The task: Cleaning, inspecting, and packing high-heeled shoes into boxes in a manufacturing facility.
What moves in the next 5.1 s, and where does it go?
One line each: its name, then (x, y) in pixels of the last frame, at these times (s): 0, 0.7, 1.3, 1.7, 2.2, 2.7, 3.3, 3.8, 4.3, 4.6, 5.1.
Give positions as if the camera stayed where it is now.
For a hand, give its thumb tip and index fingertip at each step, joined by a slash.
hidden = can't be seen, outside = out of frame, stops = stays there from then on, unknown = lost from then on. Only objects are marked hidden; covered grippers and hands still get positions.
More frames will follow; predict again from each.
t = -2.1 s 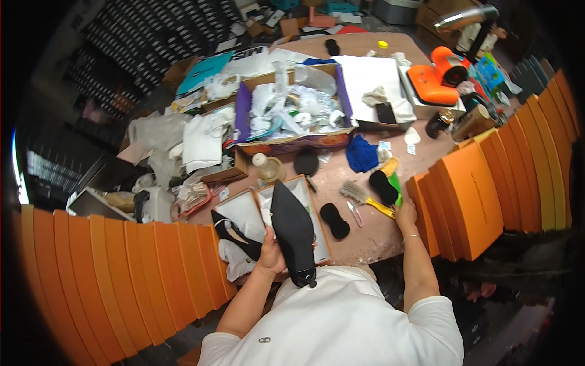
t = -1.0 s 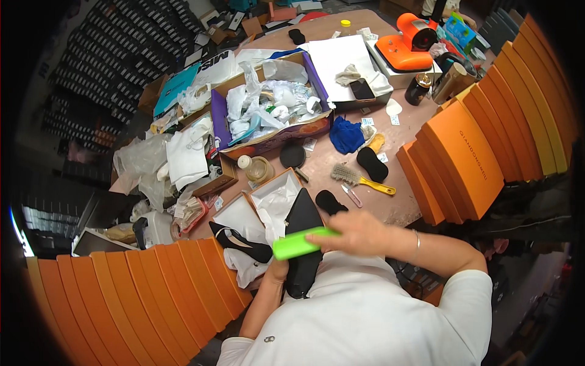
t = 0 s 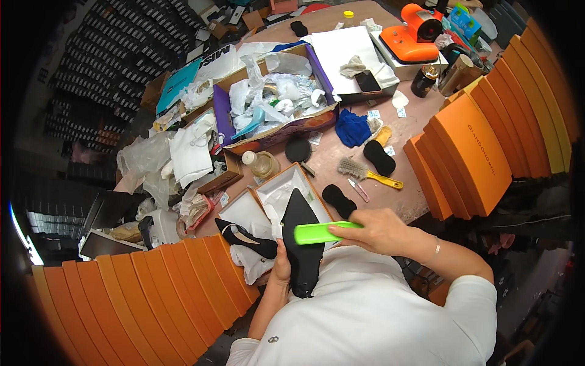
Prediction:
black pointed high-heeled shoe: (303, 247) (307, 244) (280, 221) (287, 213) (294, 211) (285, 222) (285, 222) (286, 216) (290, 223) (288, 222) (299, 243)
black pointed high-heeled shoe: (246, 240) (246, 240) (246, 240) (248, 239) (243, 235) (246, 246) (268, 247) (242, 237) (250, 239) stops
green brush: (325, 232) (324, 192) (316, 180) (307, 200) (309, 198) (310, 197) (282, 186) (300, 220) (309, 202) (318, 218) (292, 227)
translucent white shoe bag: (250, 262) (250, 262) (250, 262) (250, 262) (232, 254) (275, 240) (299, 252) (276, 243) (235, 231) stops
left hand: (273, 237)/(310, 234) (278, 230)/(312, 230) (248, 225)/(284, 207) (247, 240)/(230, 246) (238, 245)/(236, 235) (257, 244)/(278, 251) (276, 252)/(295, 266) (251, 235)/(264, 241) (248, 227)/(281, 215) (247, 220)/(278, 198) (265, 220)/(304, 217)
right hand: (345, 245)/(328, 229) (350, 206)/(334, 191) (315, 218)/(312, 191) (305, 231)/(306, 223) (311, 226)/(315, 216) (324, 210)/(320, 190) (313, 194)/(297, 186) (308, 238)/(312, 225) (314, 227)/(301, 226) (322, 238)/(311, 226) (318, 233)/(298, 225)

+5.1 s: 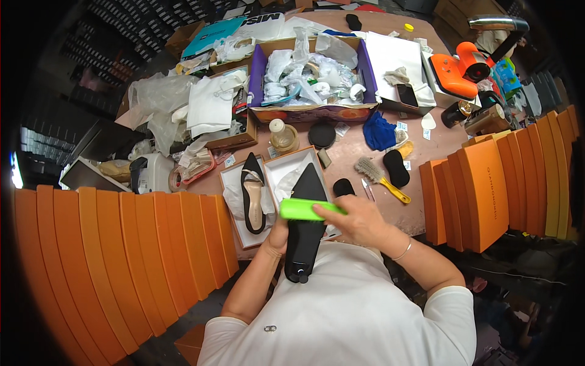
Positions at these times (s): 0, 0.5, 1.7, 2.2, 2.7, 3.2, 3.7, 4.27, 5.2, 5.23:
black pointed high-heeled shoe: (305, 227) (288, 202) (387, 186) (386, 198) (341, 273) (333, 283) (375, 250) (358, 230) hidden hidden
green brush: (309, 210) (386, 156) (386, 168) stops
translucent white shoe bag: (291, 180) (291, 180) (291, 180) (291, 180) (292, 209) (282, 244) (380, 261) (357, 233) (295, 197) (293, 199)
left hand: (279, 194)/(318, 203) (255, 176)/(286, 174) (277, 165)/(266, 153) (299, 219)/(298, 205) (275, 215)/(272, 205) (278, 250)/(277, 239) (371, 297)/(388, 289) (343, 243)/(345, 224) (259, 211)/(246, 202) (257, 212)/(245, 203)
right hand: (331, 223)/(315, 209) (370, 185)/(381, 158) (406, 228)/(386, 212) (422, 218)/(393, 216) (385, 289)/(358, 277) (367, 290)/(345, 283) (384, 250)/(366, 233) (345, 259)/(342, 239) (308, 224)/(312, 199) (304, 225)/(309, 198)

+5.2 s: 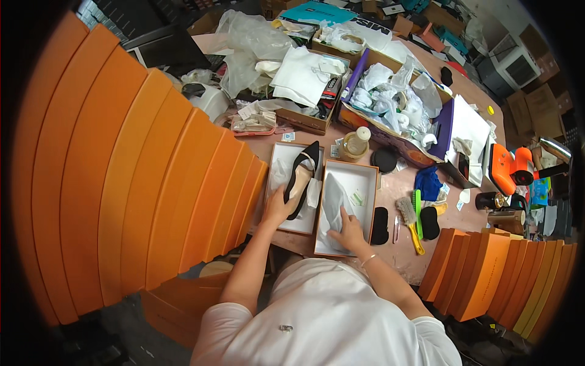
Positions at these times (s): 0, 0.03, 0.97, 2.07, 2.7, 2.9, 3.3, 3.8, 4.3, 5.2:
black pointed high-heeled shoe: (301, 179) (300, 179) (388, 210) (320, 245) (365, 240) (367, 240) (373, 246) (374, 239) (356, 235) (363, 244)
green brush: (418, 210) (418, 210) (418, 210) (418, 210) (418, 210) (418, 210) (418, 210) (418, 210) (418, 210) (361, 260)
translucent white shoe bag: (335, 203) (334, 205) (315, 194) stops
translucent white shoe bag: (282, 176) (282, 176) (285, 140) (285, 185) (315, 177) (331, 179) (345, 177) (319, 188) (371, 223) (340, 209)
left hand: (293, 199)/(283, 184) (291, 198)/(282, 184) (305, 163)/(296, 168) (295, 208)/(299, 198) (340, 198)/(338, 191) (335, 188)/(332, 182) (345, 198)/(342, 189) (328, 189)/(344, 185) (360, 192)/(366, 205) (363, 209)/(371, 223)
right hand: (331, 232)/(345, 211) (329, 232)/(345, 209) (409, 240)/(378, 216) (343, 242)/(321, 245) (395, 245)/(364, 245) (403, 254)/(370, 255) (411, 265)/(370, 256) (404, 264)/(366, 259) (409, 227)/(412, 222) (397, 251)/(396, 232)

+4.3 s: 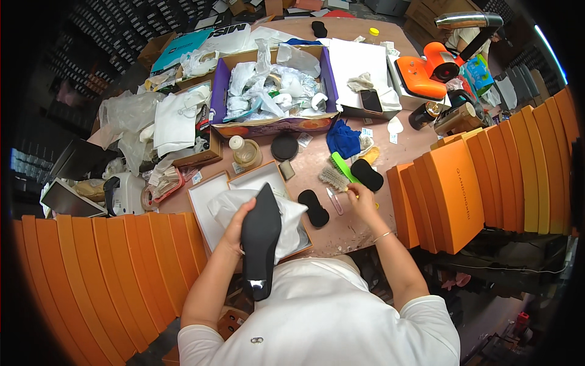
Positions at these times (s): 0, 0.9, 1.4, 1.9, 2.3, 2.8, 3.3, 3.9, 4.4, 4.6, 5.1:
black pointed high-heeled shoe: (261, 240) (277, 246) (271, 241) (307, 250) (310, 268) (337, 284) (333, 288) (326, 282) (323, 289) (305, 283) (267, 272)
green brush: (344, 167) (277, 261) (337, 177) (349, 235) (373, 257) (359, 271) (368, 274) (383, 265) (338, 259) (377, 224) (335, 187)
translucent white shoe bag: (282, 218) (248, 221) (303, 231) (327, 264) (336, 277) (340, 246) (361, 287) (360, 277) (354, 280) (336, 267) (300, 256)
left hand: (253, 198)/(271, 203) (269, 209)/(289, 215) (263, 204)/(285, 203) (318, 214)/(338, 217) (319, 234)/(335, 233) (343, 251)/(355, 258) (333, 256)/(344, 254) (318, 253)/(338, 254) (312, 257)/(334, 252) (283, 260)/(307, 253) (240, 249)/(266, 235)
right hand: (347, 191)/(348, 185) (319, 231)/(300, 216) (344, 202)/(344, 182) (351, 266)/(356, 243) (370, 284)/(381, 259) (371, 286)/(367, 272) (378, 290)/(372, 276) (393, 282)/(393, 270) (361, 273)/(353, 261) (383, 239)/(382, 223) (335, 203)/(339, 188)

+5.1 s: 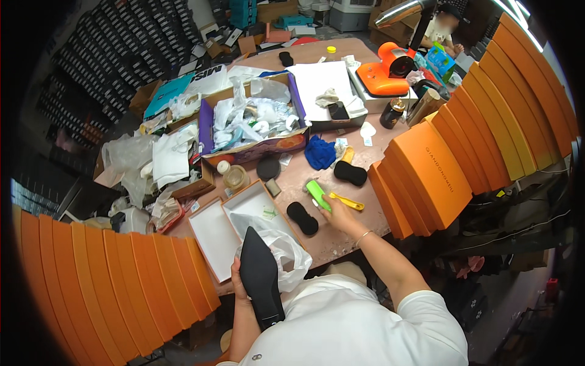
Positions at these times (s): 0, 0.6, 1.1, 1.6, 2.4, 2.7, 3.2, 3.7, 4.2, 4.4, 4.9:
black pointed high-heeled shoe: (261, 276) (258, 262) (256, 251) (256, 248) (252, 260) (249, 251) (244, 249) (244, 245) (244, 248) (242, 257) (243, 256)
translucent white shoe bag: (290, 258) (286, 244) (284, 234) (283, 228) (278, 257) (276, 246) (267, 239) (261, 229) (263, 230) (258, 236) (259, 235)
small off-white rag: (340, 150) (340, 150) (334, 174) (345, 155) (257, 230) (255, 214) (247, 221) (235, 165) (234, 168) (251, 148) (238, 168)
black peanut-shaped sponge: (350, 173) (350, 169) (342, 185) stops
right hand: (322, 211)/(323, 197) (356, 162)/(356, 154) (338, 173)/(342, 170) (348, 148)/(349, 149) (262, 239)/(251, 225) (250, 221)/(250, 213) (248, 223)/(239, 216) (232, 166)/(229, 161) (233, 176)/(227, 164) (245, 155)/(247, 141) (235, 175)/(228, 162)

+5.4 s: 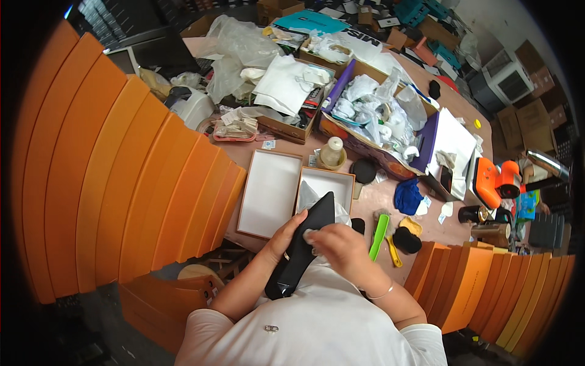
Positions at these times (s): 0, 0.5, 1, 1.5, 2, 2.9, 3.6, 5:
black pointed high-heeled shoe: (301, 247) (296, 260) (307, 260) (304, 250) (300, 251) (294, 255) (301, 249) (306, 257)
green brush: (378, 236) (378, 236) (378, 236) (378, 236) (378, 236) (378, 236) (378, 236) (333, 249)
translucent white shoe bag: (339, 215) (339, 222) (344, 258) (343, 232) (331, 248) (340, 232) (336, 245) (350, 231)
small off-white rag: (311, 237) (309, 270) (344, 225) (320, 259) (339, 234) hidden (399, 206) (424, 219)
left hand: (303, 210)/(320, 216) (302, 223)/(316, 216) (306, 237)/(326, 221) (295, 224)/(321, 221) (291, 222)/(316, 222) (292, 212)/(315, 216) (289, 221)/(315, 217) (304, 220)/(327, 234)
right hand: (316, 245)/(313, 236) (310, 249)/(312, 246) (357, 207)/(356, 205) (317, 263)/(322, 260) (339, 236)/(342, 232) (306, 243)/(308, 240) (404, 205)/(408, 205) (335, 270)/(333, 249)

